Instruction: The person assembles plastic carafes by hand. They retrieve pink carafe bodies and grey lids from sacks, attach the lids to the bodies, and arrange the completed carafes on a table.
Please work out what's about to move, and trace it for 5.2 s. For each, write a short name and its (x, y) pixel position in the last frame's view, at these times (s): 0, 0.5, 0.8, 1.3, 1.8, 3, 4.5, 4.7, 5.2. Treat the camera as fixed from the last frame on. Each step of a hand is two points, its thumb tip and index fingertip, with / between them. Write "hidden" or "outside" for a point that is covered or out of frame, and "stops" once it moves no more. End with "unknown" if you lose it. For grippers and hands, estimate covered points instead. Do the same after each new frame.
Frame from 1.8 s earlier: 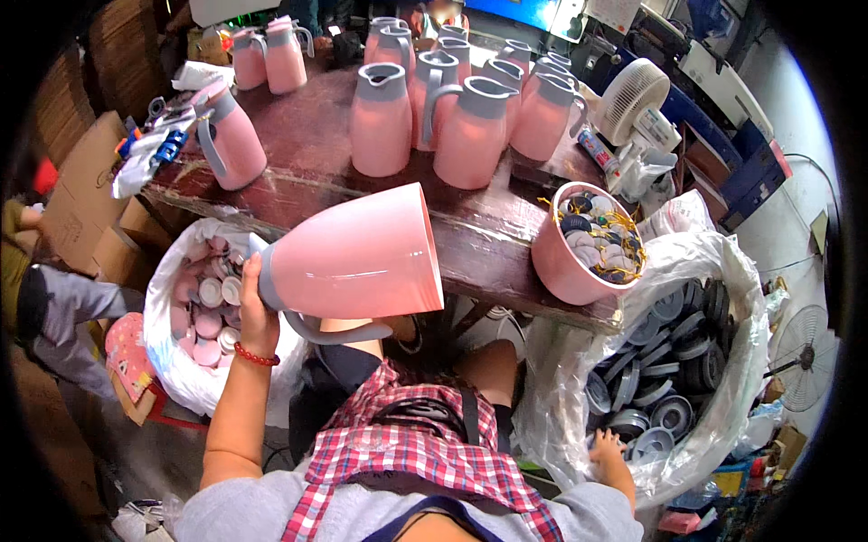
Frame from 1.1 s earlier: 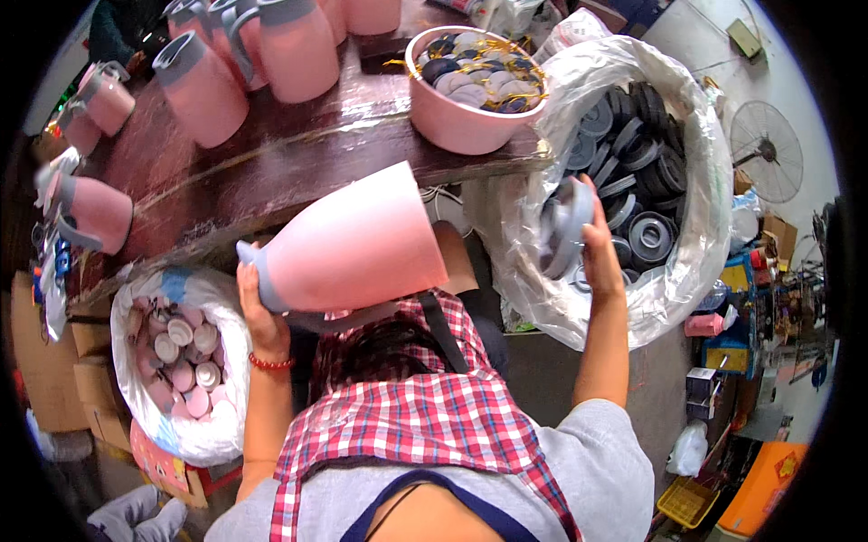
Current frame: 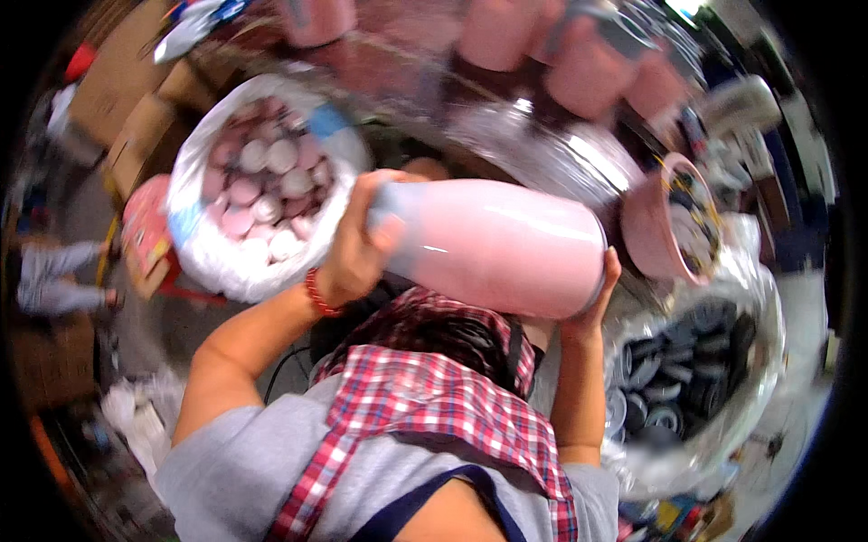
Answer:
pink carafe with grey handle: (491, 248) (466, 300) (462, 307) (459, 285) (478, 242) (515, 235) (522, 127) (520, 108) (520, 108)
pink lid with grey lever: hidden hidden hidden hidden (437, 154) (447, 187) (572, 51) (571, 39) (571, 39)
bunch of round tags: hidden hidden hidden hidden hidden hidden hidden (741, 172) (764, 211)
left hand: (397, 222)/(398, 186) (340, 167)/(326, 133) (295, 157)/(287, 141) (274, 209)/(266, 187) (407, 177)/(389, 81) (474, 190)/(500, 117) (578, 93)/(639, 75) (575, 201)/(618, 194) (652, 265)/(652, 199)
right hand: (614, 254)/(567, 220) (533, 277)/(510, 278) (522, 300)/(513, 295) (530, 297)/(505, 285) (557, 278)/(528, 256) (596, 270)/(574, 246) (687, 198)/(700, 180) (694, 204)/(707, 187) (735, 205)/(743, 206)

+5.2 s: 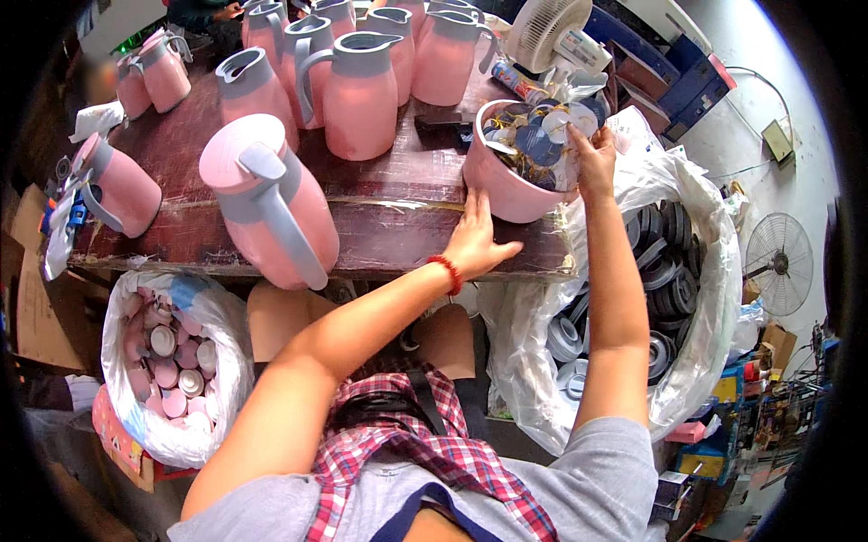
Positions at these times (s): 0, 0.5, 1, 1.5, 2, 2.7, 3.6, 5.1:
pink tub of tags: (518, 163) (513, 141) (520, 142) stops
bunch of round tags: (567, 129) (556, 112) (582, 138) (494, 224) (479, 222) (475, 231) stops
dark round hang tag: hidden hidden hidden hidden hidden (499, 117) (314, 204) hidden
left hand: (517, 247)/(480, 186) (518, 197)/(465, 149) (512, 216)/(456, 158) (447, 233)/(442, 191) (411, 251)/(412, 218) (278, 275)/(281, 254) (237, 251)/(260, 242) (235, 86)/(229, 51)
right hand: (572, 126)/(582, 119) (555, 112)/(566, 105) (557, 145)/(576, 140) (473, 242)/(466, 219) (489, 224)/(492, 202) (505, 124)/(504, 117) (325, 228)/(310, 210) (297, 281)/(295, 269)

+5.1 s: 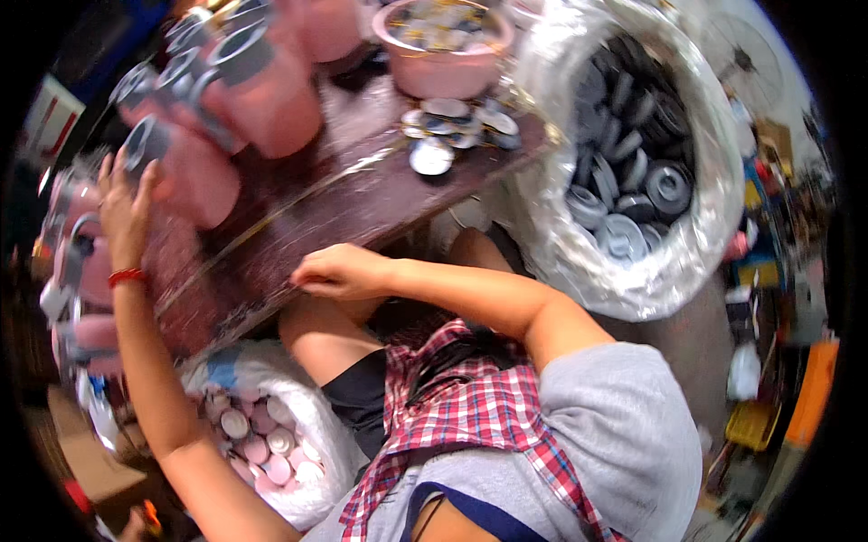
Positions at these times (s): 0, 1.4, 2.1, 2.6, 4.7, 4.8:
pink carafe with grey handle: (186, 173) (255, 252) (290, 307) (284, 331) (384, 312) (361, 274)
round grey base cap: hidden (474, 138) (333, 244) (332, 287) hidden hidden
pink lid with grey lever: hidden hidden hidden hidden (232, 424) (236, 407)
left hand: (147, 169)/(122, 147) (186, 346)/(191, 315) (220, 381)/(238, 356) (220, 380)/(250, 362) (244, 424)/(225, 429) (226, 417)/(215, 396)
right hand: (308, 293)/(299, 284) (481, 162)/(466, 128) (356, 268)/(311, 225) (393, 343)/(329, 300) (426, 266)/(408, 272) (430, 231)/(408, 234)

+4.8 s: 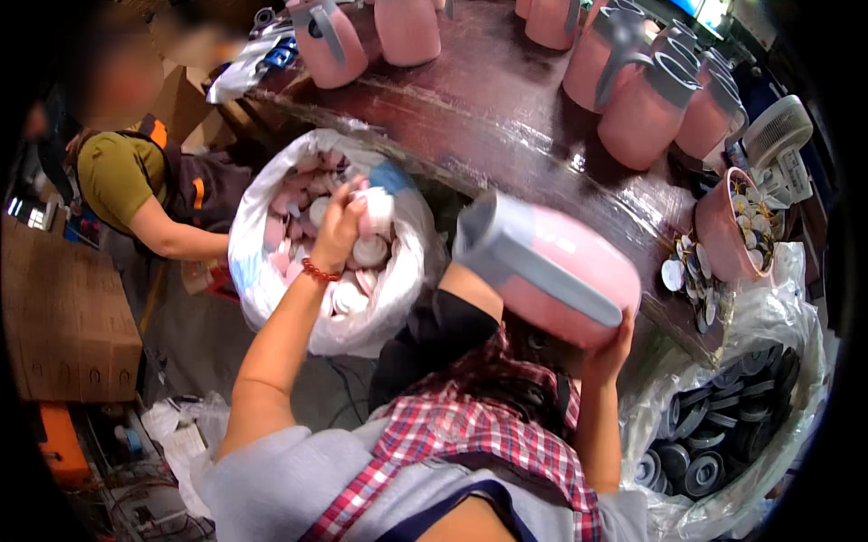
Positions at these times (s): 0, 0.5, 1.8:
pink carafe with grey handle: (549, 271) (596, 280) (622, 156)
pink lid with grey lever: (370, 210) (475, 224) (644, 104)
left hand: (359, 204)/(366, 183) (464, 197)/(491, 200) (651, 147)/(695, 122)
right hand: (628, 313)/(611, 295) (643, 349)/(653, 306) (686, 157)/(702, 183)

